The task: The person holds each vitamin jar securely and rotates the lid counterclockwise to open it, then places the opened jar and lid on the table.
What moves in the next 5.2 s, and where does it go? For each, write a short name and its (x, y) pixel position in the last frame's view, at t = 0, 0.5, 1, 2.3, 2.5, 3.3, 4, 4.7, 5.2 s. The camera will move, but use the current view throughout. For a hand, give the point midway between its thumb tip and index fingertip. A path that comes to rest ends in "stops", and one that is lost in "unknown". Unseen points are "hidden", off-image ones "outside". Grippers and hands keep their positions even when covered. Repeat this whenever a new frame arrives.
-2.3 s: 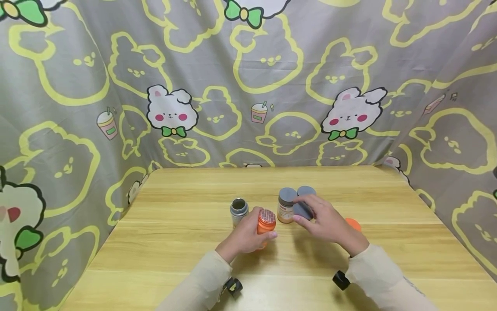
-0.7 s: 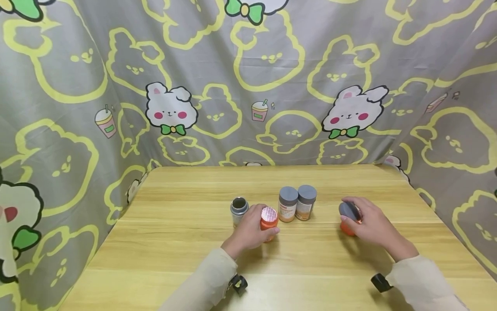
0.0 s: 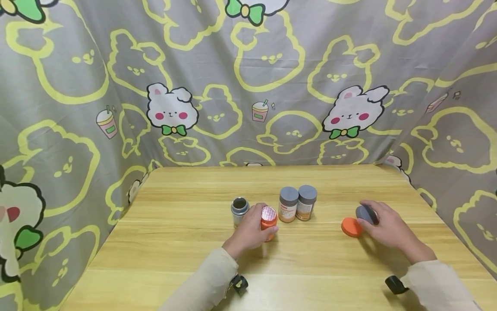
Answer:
orange vitamin jar: (269, 223) (267, 222) (267, 222) (267, 221) (267, 221) (267, 221) (268, 221) (268, 218) (263, 215)
gray jar lid: (366, 215) (371, 218) (374, 222) (375, 227) stops
left hand: (273, 217) (272, 216) (271, 215) (275, 213) (275, 214) (272, 214) (274, 212) (278, 207) (292, 221)
right hand: (362, 212) (367, 216) (370, 220) (371, 225) (370, 226) (368, 226) (373, 222) (332, 196) (298, 194)

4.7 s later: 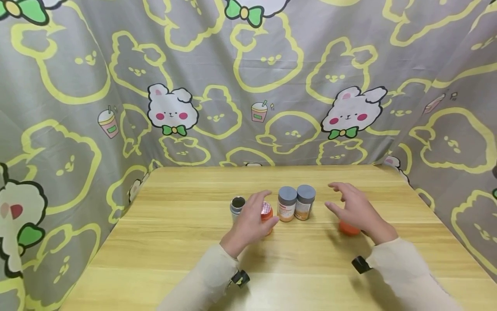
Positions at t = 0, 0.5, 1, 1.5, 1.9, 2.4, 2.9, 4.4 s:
gray vitamin jar with white and orange label: (287, 208) (287, 208) (286, 211) (286, 216) (287, 218) (280, 224) (279, 232) (278, 237)
gray jar lid: (287, 194) (287, 194) (286, 195) (288, 201) (289, 204) (283, 209) (283, 221) (285, 229)
left hand: (276, 206) (290, 220) (287, 233) (283, 229) (285, 224) (290, 218) (286, 232) (283, 243)
right hand: (329, 195) (296, 193) (283, 197) (284, 202) (284, 204) (277, 210) (278, 220) (280, 229)

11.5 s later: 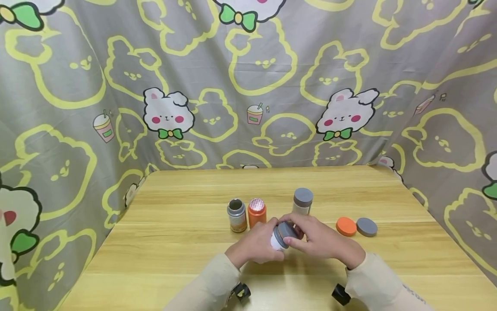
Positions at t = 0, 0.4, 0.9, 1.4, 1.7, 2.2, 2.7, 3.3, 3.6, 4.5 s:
gray vitamin jar with white and orange label: (277, 240) (277, 241) (276, 238) (277, 236) (279, 234) (283, 227) (285, 227) (285, 226) stops
gray jar lid: (286, 232) (287, 232) (292, 229) (300, 223) (305, 220) (319, 216) (333, 212) (352, 207) (358, 207) (376, 211)
left hand: (283, 245) (282, 244) (282, 242) (284, 239) (285, 234) (288, 227) (290, 226) (291, 223) (291, 222) (291, 218)
right hand: (282, 233) (284, 234) (289, 231) (295, 224) (300, 221) (314, 216) (329, 211) (348, 205) (355, 205) (373, 207)

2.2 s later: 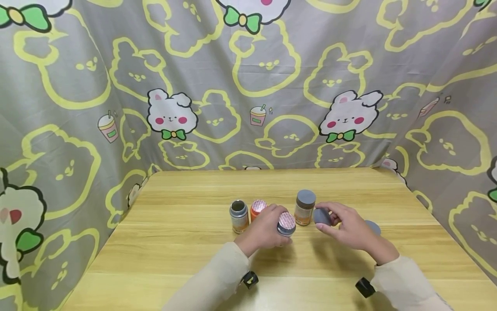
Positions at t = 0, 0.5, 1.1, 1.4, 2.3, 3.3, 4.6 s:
gray jar lid: (322, 218) (337, 214) (355, 209) (362, 209) (380, 213) (389, 224) (387, 226)
left hand: (291, 228) (293, 227) (293, 225) (294, 224) (294, 220) (298, 218) (296, 216)
right hand: (317, 218) (332, 213) (351, 207) (358, 207) (377, 210) (388, 221) (393, 225)

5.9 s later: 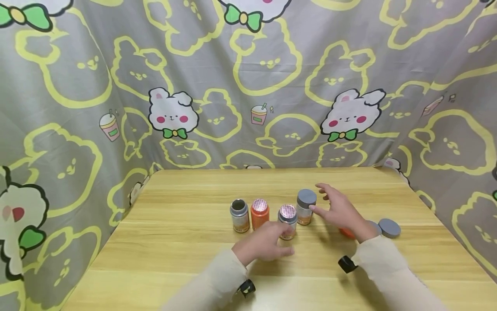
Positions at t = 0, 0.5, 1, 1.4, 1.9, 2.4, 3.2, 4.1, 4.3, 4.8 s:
gray vitamin jar with white and orange label: (304, 212) (305, 213) (308, 226) (306, 232) (297, 233) (294, 235) (289, 237) stops
gray jar lid: (307, 197) (308, 198) (312, 209) (311, 214) (304, 219) (300, 222) (296, 225) stops
left hand: (295, 242) (298, 245) (299, 240) (303, 234) (301, 230) (301, 235) (296, 236) (293, 235) stops
right hand: (315, 196) (308, 201) (308, 213) (307, 218) (300, 221) (294, 222) (289, 226) stops

